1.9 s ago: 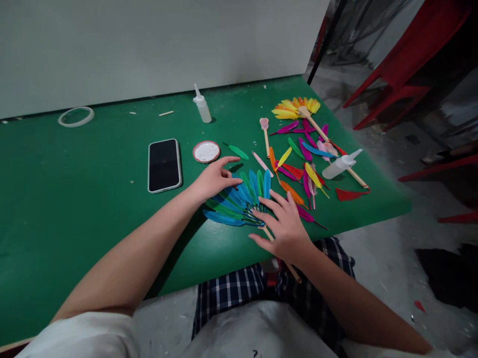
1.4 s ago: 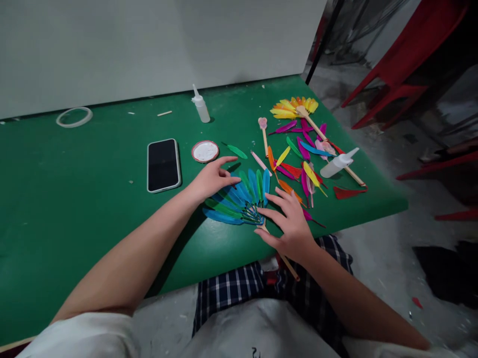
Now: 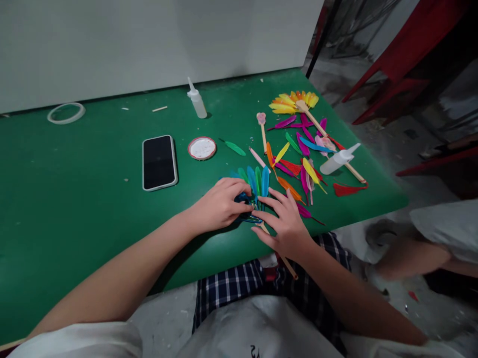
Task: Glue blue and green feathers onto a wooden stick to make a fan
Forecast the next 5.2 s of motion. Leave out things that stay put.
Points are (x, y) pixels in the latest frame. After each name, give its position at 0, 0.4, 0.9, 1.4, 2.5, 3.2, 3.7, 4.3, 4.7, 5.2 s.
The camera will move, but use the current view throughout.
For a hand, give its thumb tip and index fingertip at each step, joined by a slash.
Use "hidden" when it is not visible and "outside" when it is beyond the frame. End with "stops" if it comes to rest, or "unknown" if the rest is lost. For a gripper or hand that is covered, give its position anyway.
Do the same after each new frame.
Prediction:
blue and green feather fan on a wooden stick: (254, 197) (255, 197) (255, 197) (248, 200) (244, 200) (246, 199) (252, 202) stops
green feather: (235, 148) (235, 148) (235, 148) (235, 148) (235, 148) (235, 148) (235, 148) (228, 147) (217, 166) (213, 178)
left hand: (246, 209)/(255, 210) (246, 209)/(254, 211) (248, 211)/(254, 211) (228, 188)/(242, 187) (210, 169)/(219, 155) (231, 180)/(233, 160) (210, 156)/(216, 147) (209, 161)/(212, 147) (216, 166)/(218, 163) (217, 171)/(220, 162)
right hand: (257, 228)/(253, 215) (257, 228)/(253, 216) (256, 226)/(253, 215) (257, 230)/(253, 214) (256, 228)/(253, 215) (258, 228)/(253, 213) (249, 158)/(249, 155) (227, 152)/(230, 140) (212, 154)/(220, 147) (350, 162)/(362, 152)

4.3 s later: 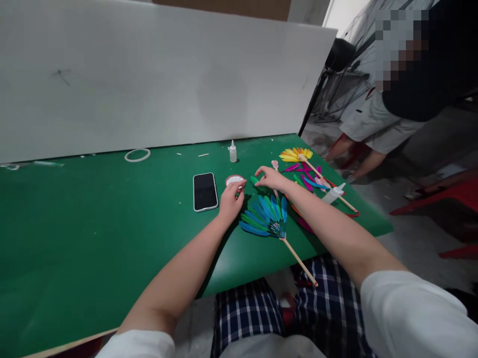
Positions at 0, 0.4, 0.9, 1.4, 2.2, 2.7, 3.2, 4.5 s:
green feather: (255, 181) (254, 192) (253, 200) (272, 224) stops
clear glue bottle with yellow label: (333, 195) (333, 195) (332, 193) (325, 181) (304, 171) (306, 174) (306, 179) (311, 186)
left hand: (244, 190)/(246, 181) (252, 193)/(252, 191) (256, 195)/(258, 190) (266, 221)/(275, 215) stops
right hand: (254, 185)/(255, 177) (254, 184)/(256, 181) (341, 193)/(348, 187) (324, 183)/(318, 179) (297, 173)/(299, 162) (296, 176)/(301, 167) (295, 178)/(301, 172) (319, 161)/(306, 179)

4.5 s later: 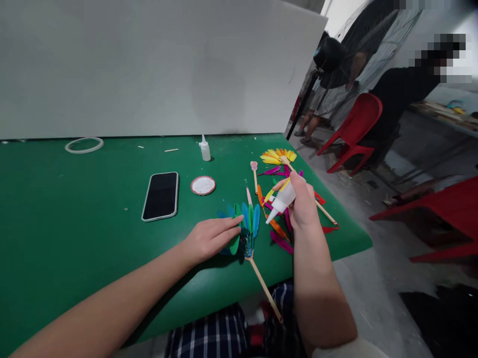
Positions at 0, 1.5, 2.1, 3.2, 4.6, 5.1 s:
green feather: (235, 243) (246, 240) (247, 241) (244, 279) (247, 275) (249, 286)
clear glue bottle with yellow label: (285, 197) (275, 195) stops
left hand: (229, 236)/(240, 229) (243, 270)/(251, 262) (244, 270)/(252, 264) (243, 268)/(250, 261) (243, 267)/(255, 257) (249, 272)/(259, 262)
right hand: (293, 169)/(279, 190) (291, 173)/(274, 186) (292, 174)/(273, 186) (286, 173)/(278, 182) (294, 172)/(266, 184) (296, 172)/(269, 192)

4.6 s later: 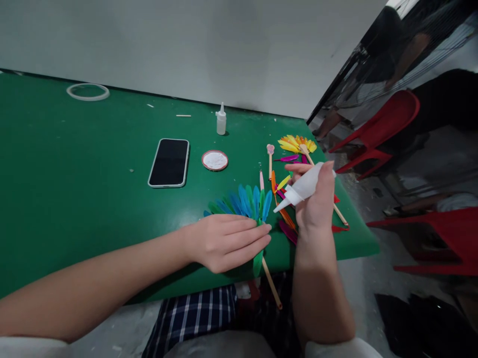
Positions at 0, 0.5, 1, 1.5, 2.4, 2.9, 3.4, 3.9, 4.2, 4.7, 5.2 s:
green feather: (258, 261) (260, 273) (260, 274) (261, 275) (261, 278) (258, 277) (257, 277) (256, 277) (256, 278) (256, 278) (256, 273)
clear glue bottle with yellow label: (305, 186) (304, 182) (302, 183) (302, 185) (313, 188) (331, 193) (340, 205) (342, 208) (340, 213) (351, 202) (399, 193)
left hand: (254, 252)/(268, 244) (262, 259)/(273, 251) (264, 256)/(275, 248) (263, 257)/(275, 247) (265, 262)/(276, 251) (264, 260)/(276, 251) (265, 261)/(277, 251) (265, 261)/(277, 250) (264, 262)/(276, 251) (262, 261)/(271, 256) (254, 261)/(270, 255)
right hand: (333, 160)/(293, 170) (336, 161)/(295, 179) (333, 161)/(294, 179) (333, 164)/(292, 181) (354, 174)/(300, 181) (387, 188)/(318, 183) (385, 213)/(317, 193) (384, 217)/(318, 195) (386, 231)/(313, 199) (396, 198)/(328, 189) (443, 199)/(394, 186)

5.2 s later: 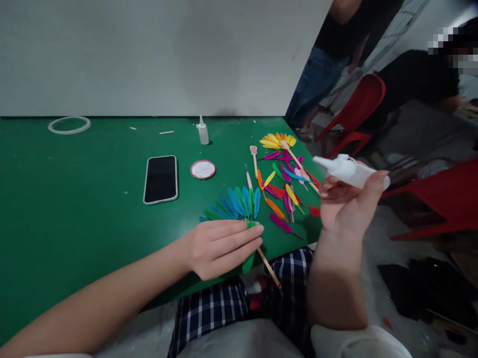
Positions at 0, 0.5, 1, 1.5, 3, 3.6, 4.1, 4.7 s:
green feather: (248, 262) (248, 275) (251, 290) (250, 291) (250, 290) (251, 291) (252, 293) (232, 219)
clear glue bottle with yellow label: (353, 173) (327, 213) (344, 217) (301, 193) (308, 203) (313, 213) (305, 189) (311, 183)
left hand: (246, 251)/(259, 244) (250, 266)/(262, 256) (250, 277)/(266, 268) (250, 276)/(266, 267) (252, 272)/(266, 265) (255, 273)/(266, 267) (257, 273)/(266, 272) (227, 211)/(239, 205)
right hand: (381, 173)/(350, 167) (319, 220)/(329, 204) (382, 204)/(333, 202) (333, 166)/(307, 188) (340, 185)/(305, 195) (343, 205)/(309, 199) (319, 179)/(309, 181) (301, 187)/(312, 181)

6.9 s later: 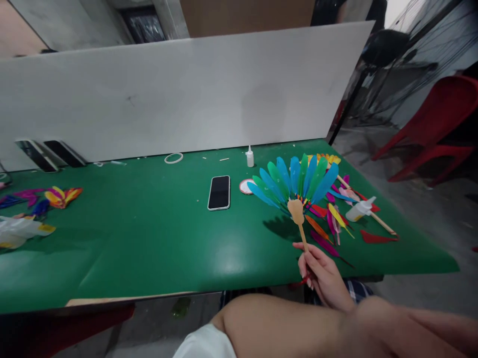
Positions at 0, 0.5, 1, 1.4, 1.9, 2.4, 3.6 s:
blue and green feather fan on a wooden stick: (295, 198) (296, 197) (274, 212) (272, 223) (271, 221) stops
green feather: hidden (280, 207) (230, 189) (251, 200) (258, 204) (261, 208) (261, 208)
right hand: (303, 251)/(293, 246) (305, 250)/(293, 244) (308, 254)/(303, 242) (308, 269)/(303, 257) (296, 206)/(288, 200) (295, 214)/(288, 208) (283, 232)/(274, 227)

